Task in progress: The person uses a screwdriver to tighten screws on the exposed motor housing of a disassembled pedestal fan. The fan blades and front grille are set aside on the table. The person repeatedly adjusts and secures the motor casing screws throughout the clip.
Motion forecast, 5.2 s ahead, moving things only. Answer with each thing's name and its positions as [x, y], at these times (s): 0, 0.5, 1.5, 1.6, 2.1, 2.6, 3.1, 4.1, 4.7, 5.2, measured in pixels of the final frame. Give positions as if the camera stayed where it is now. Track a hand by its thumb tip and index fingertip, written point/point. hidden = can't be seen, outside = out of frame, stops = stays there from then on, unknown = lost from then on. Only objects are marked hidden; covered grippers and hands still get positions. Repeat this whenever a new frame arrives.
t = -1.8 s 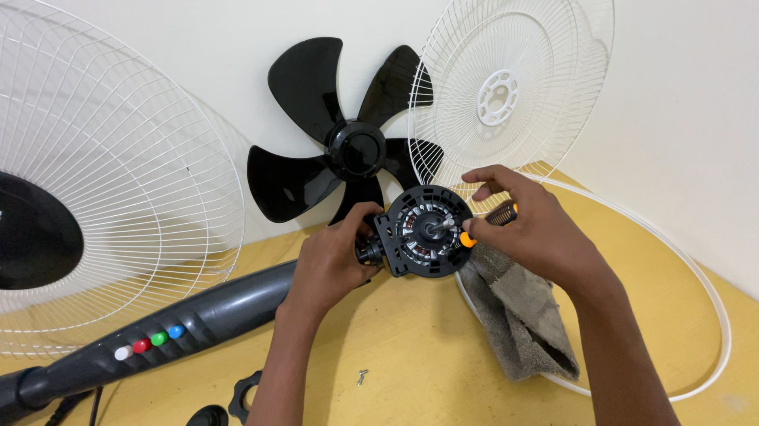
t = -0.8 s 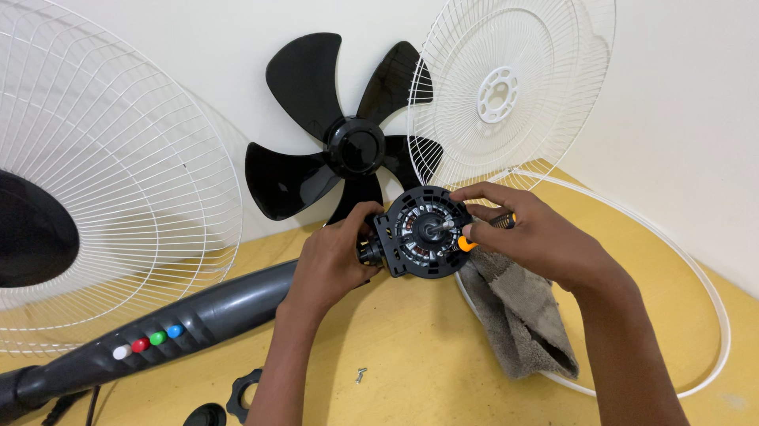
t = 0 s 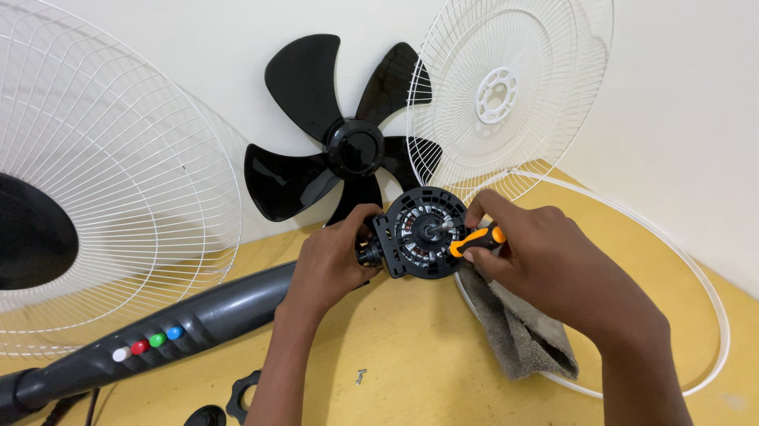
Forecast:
orange and black screwdriver: [473, 241] [469, 246] [463, 243] [463, 241] [462, 240] [460, 234] [460, 241] [457, 238] [460, 237] [461, 250]
right hand: [465, 257]/[468, 232] [444, 259]/[460, 242] [472, 257]/[468, 230] [466, 256]/[475, 231] [465, 245]/[466, 223] [476, 238]/[458, 205] [460, 250]/[457, 227] [461, 249]/[458, 224] [444, 239]/[463, 238] [458, 263]/[457, 256]

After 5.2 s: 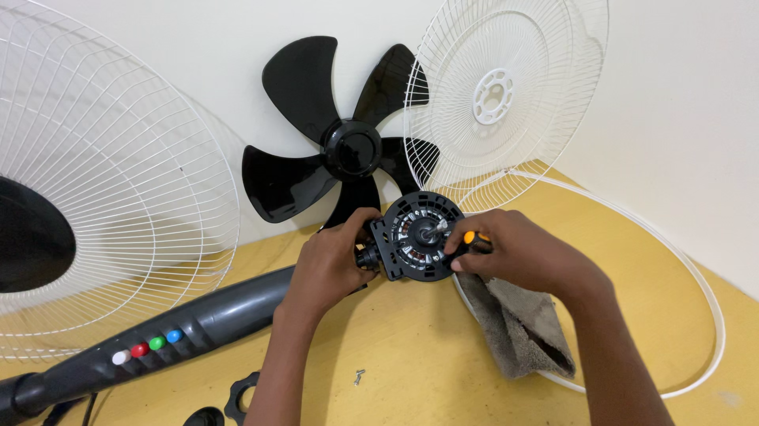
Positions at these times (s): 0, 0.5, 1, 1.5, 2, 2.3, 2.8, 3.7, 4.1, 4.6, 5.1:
orange and black screwdriver: [459, 250] [452, 240] [453, 239] [454, 238] [453, 240] [452, 239] [450, 237] [489, 210] [490, 213] [475, 223] [484, 222]
black fan motor head on its column: [423, 235] [423, 233] [424, 233] [422, 234] [421, 236] [421, 235] [420, 233] [433, 250] [433, 248] stops
left hand: [379, 271]/[376, 218] [374, 270]/[375, 216] [376, 269]/[375, 215] [377, 270]/[375, 216] [376, 272]/[375, 219] [377, 271]/[375, 218] [375, 271]/[375, 212] [387, 279]/[390, 231] [383, 280]/[388, 228] stops
right hand: [456, 263]/[455, 256] [440, 251]/[452, 247] [440, 257]/[445, 252] [438, 259]/[447, 254] [441, 255]/[448, 253] [437, 262]/[446, 255] [438, 250]/[446, 246] [472, 217]/[476, 224] [471, 218]/[480, 223] [458, 235]/[466, 230] [451, 242]/[477, 230]

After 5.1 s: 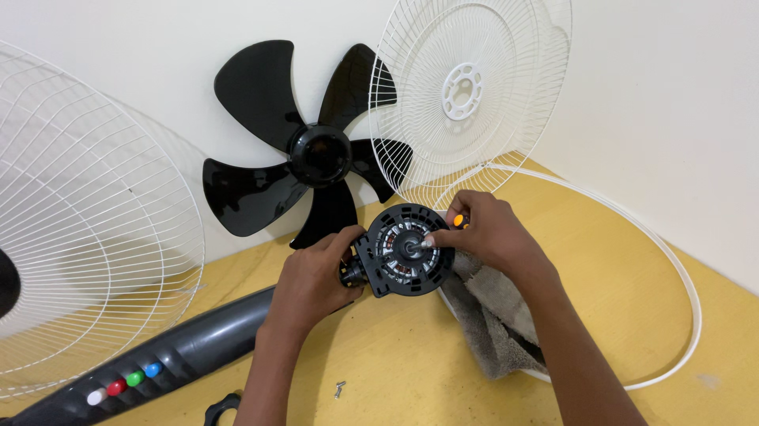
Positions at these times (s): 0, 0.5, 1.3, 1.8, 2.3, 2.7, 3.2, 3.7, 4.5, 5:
orange and black screwdriver: [460, 221] [472, 220] [469, 220] [468, 224] [467, 225] [499, 197] [447, 208] [446, 207] [442, 207] [440, 211]
left hand: [361, 288]/[361, 232] [360, 285]/[361, 234] [362, 286]/[363, 236] [362, 286]/[363, 234] [362, 288]/[363, 235] [363, 291]/[361, 238] [362, 287]/[360, 234] [362, 289]/[361, 235] [355, 289]/[346, 262] [358, 292]/[345, 277]
right hand: [428, 245]/[454, 230] [435, 239]/[448, 236] [438, 235]/[452, 229] [439, 245]/[455, 240] [436, 242]/[455, 240] [479, 183]/[475, 152] [435, 208]/[428, 186] [436, 206]/[429, 186] [425, 210]/[425, 173] [430, 211]/[440, 182]

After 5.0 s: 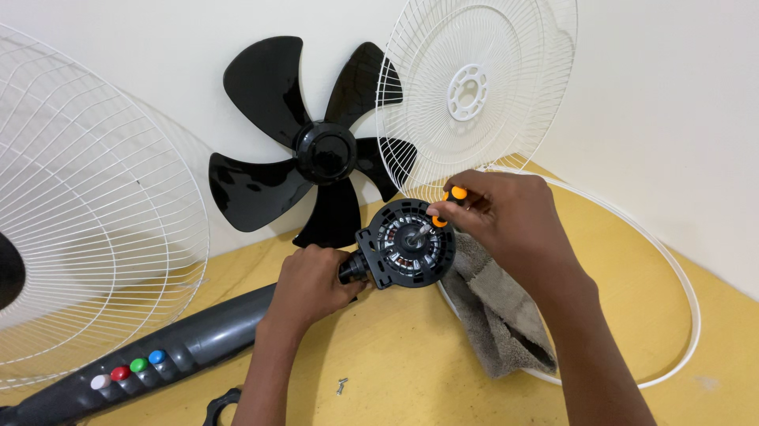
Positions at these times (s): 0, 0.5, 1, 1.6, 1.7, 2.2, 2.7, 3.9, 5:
right hand: [436, 209]/[446, 181] [457, 201]/[447, 172] [434, 205]/[450, 190] [440, 201]/[454, 192] [438, 201]/[447, 185] [436, 205]/[476, 204] [457, 211]/[456, 191] [453, 206]/[468, 198] [432, 200]/[467, 210]

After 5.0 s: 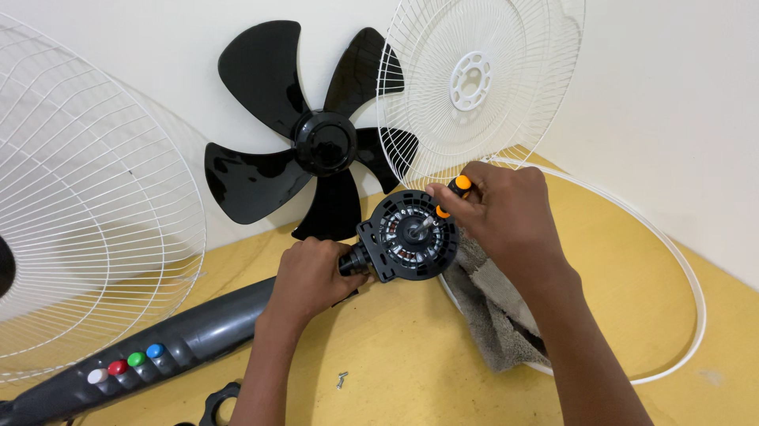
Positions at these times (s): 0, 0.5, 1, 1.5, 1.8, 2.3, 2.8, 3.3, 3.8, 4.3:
orange and black screwdriver: [451, 199] [450, 201] [451, 196] [443, 205] [448, 197] [452, 204] [455, 210] [467, 200] [519, 184] [467, 227]
right hand: [432, 192]/[468, 203] [452, 206]/[452, 196] [439, 192]/[467, 198] [437, 216]/[429, 193] [441, 204]/[451, 188] [437, 189]/[466, 200] [443, 219]/[452, 214] [449, 191]/[470, 215] [484, 176]/[479, 165] [439, 261]/[460, 220]

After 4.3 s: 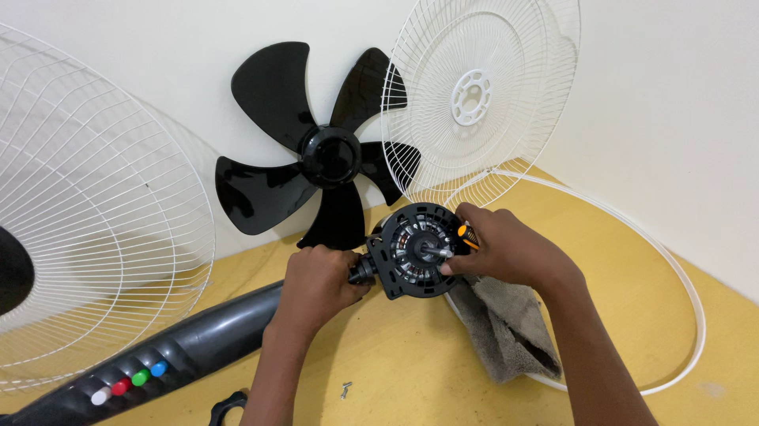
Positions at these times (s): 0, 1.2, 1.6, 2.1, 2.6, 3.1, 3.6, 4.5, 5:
orange and black screwdriver: [470, 238] [468, 238] [465, 243] [456, 243] [457, 244] [453, 249] [452, 249] [453, 256] [380, 359]
black fan motor head on its column: [421, 248] [419, 250] [417, 251] [415, 255] [413, 260] [416, 265] [416, 265] [417, 265] [420, 259]
left hand: [364, 285]/[352, 272] [365, 278]/[352, 267] [361, 279]/[350, 268] [362, 288]/[351, 271] [367, 298]/[347, 287] [364, 290]/[348, 283] [361, 291]/[345, 288] [363, 287]/[352, 283] [373, 283]/[352, 275]
right hand: [443, 271]/[462, 230] [443, 275]/[468, 237] [441, 279]/[467, 238] [440, 283]/[461, 243] [436, 271]/[462, 243] [427, 293]/[428, 225] [428, 291]/[434, 226] [431, 296]/[435, 225] [352, 373]/[337, 379]

